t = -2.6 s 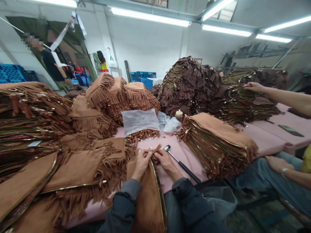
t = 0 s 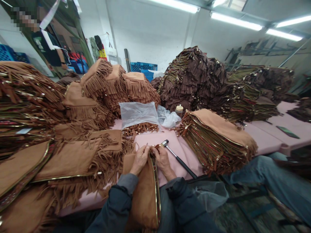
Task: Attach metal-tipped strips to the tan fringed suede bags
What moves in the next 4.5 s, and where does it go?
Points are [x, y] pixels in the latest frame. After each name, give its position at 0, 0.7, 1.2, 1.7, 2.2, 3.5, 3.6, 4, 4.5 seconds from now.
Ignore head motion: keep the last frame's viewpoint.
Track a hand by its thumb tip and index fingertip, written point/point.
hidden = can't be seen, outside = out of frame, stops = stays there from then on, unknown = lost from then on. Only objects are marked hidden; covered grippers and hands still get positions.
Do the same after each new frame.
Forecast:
tan fringed suede bag: [145, 191] [140, 192] [141, 191] [141, 194] [141, 194] [140, 194] [139, 196] [137, 187] [262, 52]
small black-handled mallet: [179, 159] [179, 159] [180, 161] [168, 157] [168, 158] [176, 157] stops
metal-tipped suede strip: [153, 148] [151, 147] [151, 148] [151, 147] [152, 147] [144, 148] [144, 149] [140, 150] outside
left hand: [150, 147]/[153, 150] [152, 154]/[153, 148] [149, 149]/[149, 150] [150, 150]/[149, 151] [150, 152]/[151, 150] [144, 151]/[144, 147] [144, 151]/[144, 147] [138, 148]/[135, 143] [135, 156]/[136, 153]
right hand: [154, 149]/[152, 150] [154, 145]/[152, 147] [161, 144]/[161, 143] [163, 151]/[162, 151] [162, 150]/[161, 150] [150, 166]/[150, 161] [147, 170]/[147, 162] [146, 188]/[145, 173] [259, 87]/[258, 71]

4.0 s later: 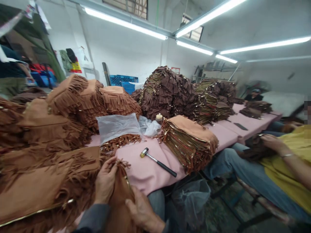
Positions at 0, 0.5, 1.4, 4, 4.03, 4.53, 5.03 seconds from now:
tan fringed suede bag: [121, 202] [191, 82] [188, 117] [194, 127] stops
tan fringed suede bag: [36, 191] hidden hidden [90, 210] [91, 209] [109, 198] [112, 199]
metal-tipped suede strip: [122, 163] [188, 38] hidden hidden hidden hidden hidden
left hand: [120, 162]/[117, 157] [118, 171]/[119, 167] [117, 171]/[118, 168] [132, 184]/[134, 177] [133, 183]/[134, 177] [134, 174]/[134, 173] [135, 163]/[135, 167]
right hand: [130, 201]/[128, 186] [200, 99]/[198, 89] [188, 121]/[191, 122] [134, 185]/[130, 185] [134, 185]/[130, 185] [138, 171]/[137, 174] [141, 156]/[138, 162]

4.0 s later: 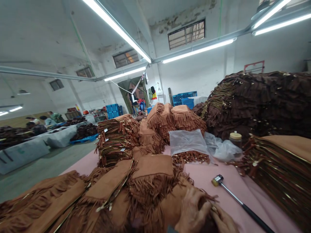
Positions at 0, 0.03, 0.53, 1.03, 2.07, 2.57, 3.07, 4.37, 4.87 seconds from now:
tan fringed suede bag: [173, 206] [173, 206] [185, 205] [190, 207] [185, 192] [181, 193] [190, 205] [196, 215] [194, 210]
metal-tipped suede strip: hidden hidden hidden hidden hidden hidden [205, 163] [211, 174] [210, 173]
left hand: [207, 207]/[208, 200] [209, 207]/[209, 200] [206, 196]/[206, 195] [208, 183]/[207, 187] [196, 174]/[198, 173] [206, 186]/[211, 179] [204, 181]/[209, 182] [204, 177]/[204, 178] [206, 180]/[205, 178]
right hand: [210, 210]/[203, 206] [210, 210]/[203, 206] [213, 196]/[210, 198] [214, 178]/[210, 184] unknown

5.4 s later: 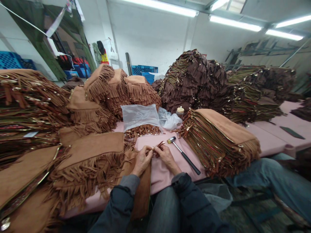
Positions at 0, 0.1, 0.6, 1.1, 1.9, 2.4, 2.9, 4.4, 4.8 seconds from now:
small black-handled mallet: [184, 155] [184, 155] [184, 155] [184, 155] [184, 155] [184, 155] [184, 154] [178, 155] [173, 160]
metal-tipped suede strip: [157, 146] [158, 146] [158, 146] [157, 146] [155, 150] stops
right hand: [156, 147]/[154, 150] [157, 147]/[155, 150] [156, 147]/[155, 149] [156, 147]/[155, 149] [159, 152]/[156, 149] [157, 148]/[156, 152] [173, 144]/[171, 141] [178, 153]/[175, 148] [166, 165]/[162, 163]

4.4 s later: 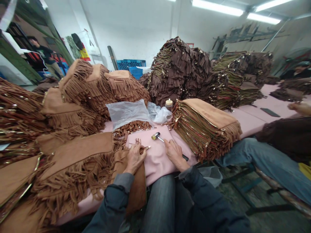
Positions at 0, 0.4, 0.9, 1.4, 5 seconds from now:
tan fringed suede bag: [133, 181] [134, 182] [128, 180] [138, 176] hidden
small black-handled mallet: [170, 147] [165, 153] stops
metal-tipped suede strip: [144, 148] [144, 147] [139, 147] [130, 146] hidden
left hand: [144, 151]/[144, 149] [143, 150]/[143, 148] [141, 146]/[141, 145] [136, 145]/[135, 143] unknown
right hand: [167, 145]/[164, 141] [156, 159]/[152, 157] [143, 177]/[149, 162] [149, 173]/[145, 166] unknown

